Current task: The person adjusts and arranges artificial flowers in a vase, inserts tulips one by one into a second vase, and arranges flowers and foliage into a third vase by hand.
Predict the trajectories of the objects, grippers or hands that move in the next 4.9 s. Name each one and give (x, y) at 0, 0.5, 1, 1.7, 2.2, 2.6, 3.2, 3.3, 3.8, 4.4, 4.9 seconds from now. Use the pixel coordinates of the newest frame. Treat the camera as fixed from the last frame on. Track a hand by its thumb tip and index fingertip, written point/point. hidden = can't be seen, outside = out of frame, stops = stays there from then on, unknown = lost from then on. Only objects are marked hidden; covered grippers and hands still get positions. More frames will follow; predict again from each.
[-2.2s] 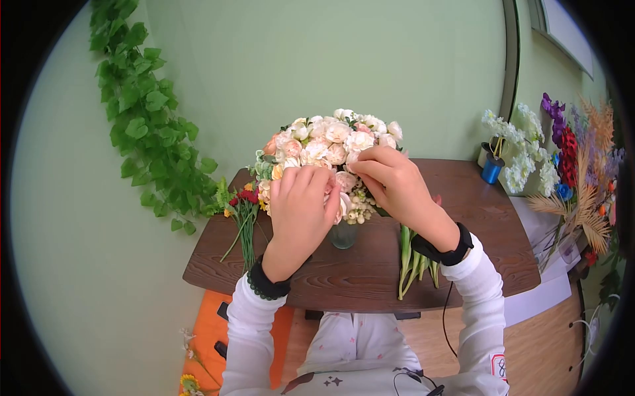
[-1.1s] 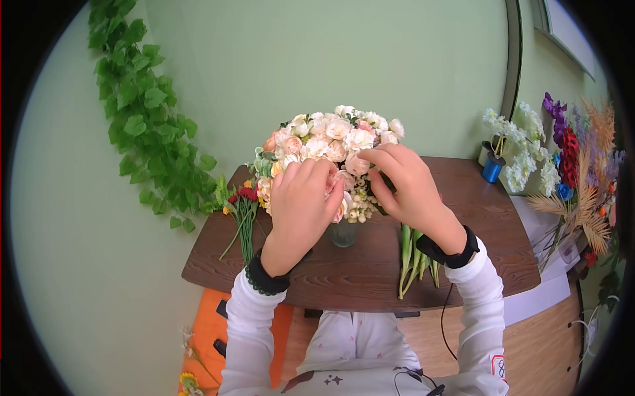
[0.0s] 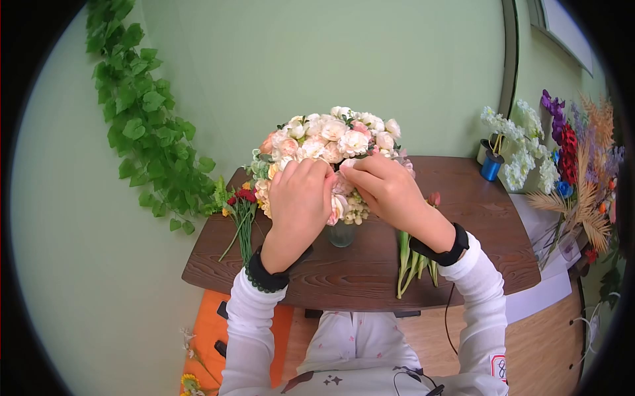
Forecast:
pink and white rose bouquet: (332, 155) (332, 160) (328, 163) (325, 164) (323, 165) stops
left hand: (332, 176)/(326, 177) (318, 166)/(317, 159) (331, 159)/(331, 154) (317, 161)/(316, 155) (286, 180)/(288, 170) (270, 174)/(271, 165) (299, 157)/(300, 135) (300, 157)/(299, 137) (315, 158)/(317, 130) (308, 152)/(310, 134) (308, 152)/(309, 133)
right hand: (359, 185)/(349, 170) (349, 184)/(351, 171) (351, 176)/(350, 162) (356, 179)/(354, 159) (357, 188)/(358, 171) (365, 184)/(364, 164) (347, 179)/(343, 161) (353, 174)/(349, 159) (366, 143)/(358, 138) (347, 139)/(342, 135) (356, 137)/(354, 136)

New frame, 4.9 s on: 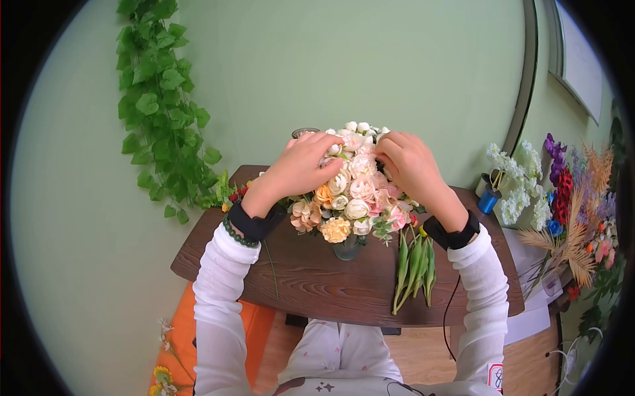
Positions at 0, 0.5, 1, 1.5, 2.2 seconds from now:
left hand: (338, 163)/(341, 144) (337, 158)/(341, 140) (332, 155)/(337, 145) (338, 160)/(338, 146) (264, 153)/(268, 144)
right hand: (386, 156)/(384, 155) (368, 170)/(362, 160) (380, 171)/(376, 164) (378, 166)/(376, 140) (437, 167)/(433, 142)

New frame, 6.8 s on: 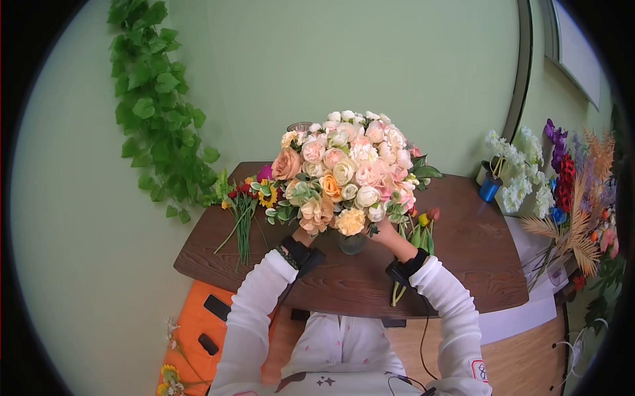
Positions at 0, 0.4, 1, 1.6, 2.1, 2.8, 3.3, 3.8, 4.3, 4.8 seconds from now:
pink and white rose bouquet: (347, 170) (354, 154) (396, 124) (430, 127) (430, 126) (430, 125) (430, 125) (430, 125) (432, 127) (451, 141)
pale green glass vase: (350, 243) (353, 222) (387, 180) (415, 178) (416, 177) (421, 172) (421, 172) (421, 172) (419, 174) (429, 186)
right hand: (356, 229)/(353, 207) (349, 203)/(354, 189) (377, 159)/(396, 148) (407, 153)/(427, 150) (410, 158)/(431, 154) (435, 230)/(433, 233) (433, 268)/(430, 280) (432, 179)/(437, 176) (426, 155)/(431, 149) (431, 163)/(448, 161)

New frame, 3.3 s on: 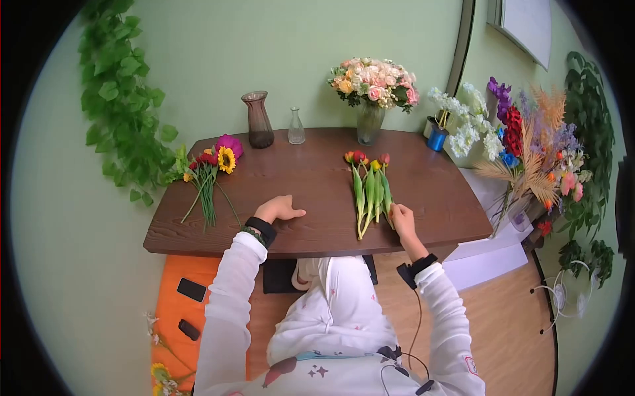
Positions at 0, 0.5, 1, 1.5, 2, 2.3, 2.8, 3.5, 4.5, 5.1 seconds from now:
pink and white rose bouquet: (374, 82) (374, 82) (376, 86) (395, 95) (392, 92) (392, 90) (392, 91) (393, 74) (399, 76) (398, 76)
pale green glass vase: (369, 124) (369, 124) (368, 130) (378, 138) (379, 141) (379, 139) (380, 141) stops
left hand: (304, 212)/(288, 203) (307, 160)/(312, 163) (294, 166)/(300, 169) (293, 170)/(300, 171) (292, 170)/(299, 171) (292, 170)/(299, 171) (292, 170)/(299, 171) (371, 113)/(375, 97) (383, 113)/(393, 103) (396, 114)/(402, 95)
right hand: (393, 203)/(391, 215) (379, 128)/(384, 127) (372, 112)/(377, 107) (377, 117)/(394, 115) (379, 119)/(396, 114) (381, 116)/(390, 115) (381, 120)/(392, 117) (407, 106)/(412, 91) (414, 116)/(428, 97) (416, 117)/(422, 94)

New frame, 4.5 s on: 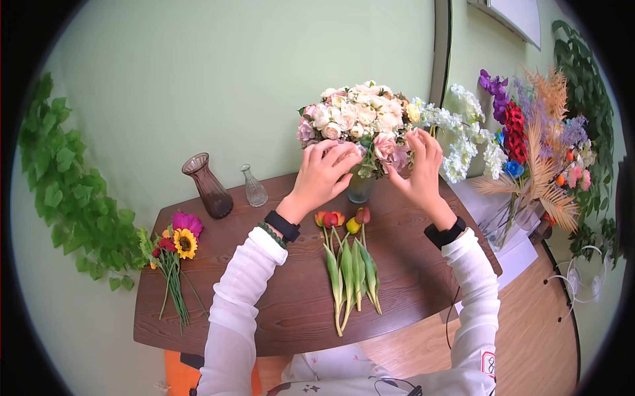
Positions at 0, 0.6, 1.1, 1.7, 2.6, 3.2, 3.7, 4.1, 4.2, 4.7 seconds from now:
left hand: (347, 174)/(359, 158) (366, 174)/(370, 147) (371, 168)/(376, 152) (373, 166)/(382, 158) (378, 166)/(387, 150) (380, 163)/(388, 154) (382, 157)/(390, 147) stops
right hand: (394, 166)/(410, 135) (396, 162)/(401, 129) (421, 145)/(428, 129) (400, 169)/(412, 149) (411, 161)/(414, 149) (413, 134)/(417, 118) (412, 146)/(410, 126) (411, 128)/(409, 109) (398, 120)/(393, 101) (403, 129)/(404, 125)

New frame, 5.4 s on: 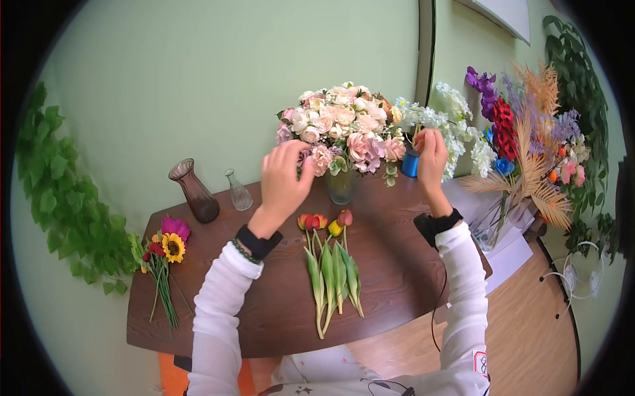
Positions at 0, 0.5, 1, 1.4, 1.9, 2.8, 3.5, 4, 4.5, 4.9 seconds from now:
pink and white rose bouquet: (339, 127) (339, 127) (343, 128) (345, 128) (352, 127) (354, 122) (354, 119) (353, 119) (337, 117) (344, 117)
pale green glass vase: (341, 187) (341, 187) (339, 188) (340, 187) (343, 183) (343, 180) (345, 177) (344, 177) (333, 177) (333, 177)
left hand: (308, 161)/(306, 148) (259, 236)/(263, 235) (250, 256)/(257, 256) stops
right hand: (428, 133)/(417, 138) (351, 189)/(358, 179) (328, 170)/(342, 155) (343, 167)/(344, 158) (351, 174)/(351, 163) (344, 162)/(350, 150) (349, 159)/(355, 150) (347, 161)/(359, 150) (327, 163)/(326, 142) (346, 146)/(333, 115)

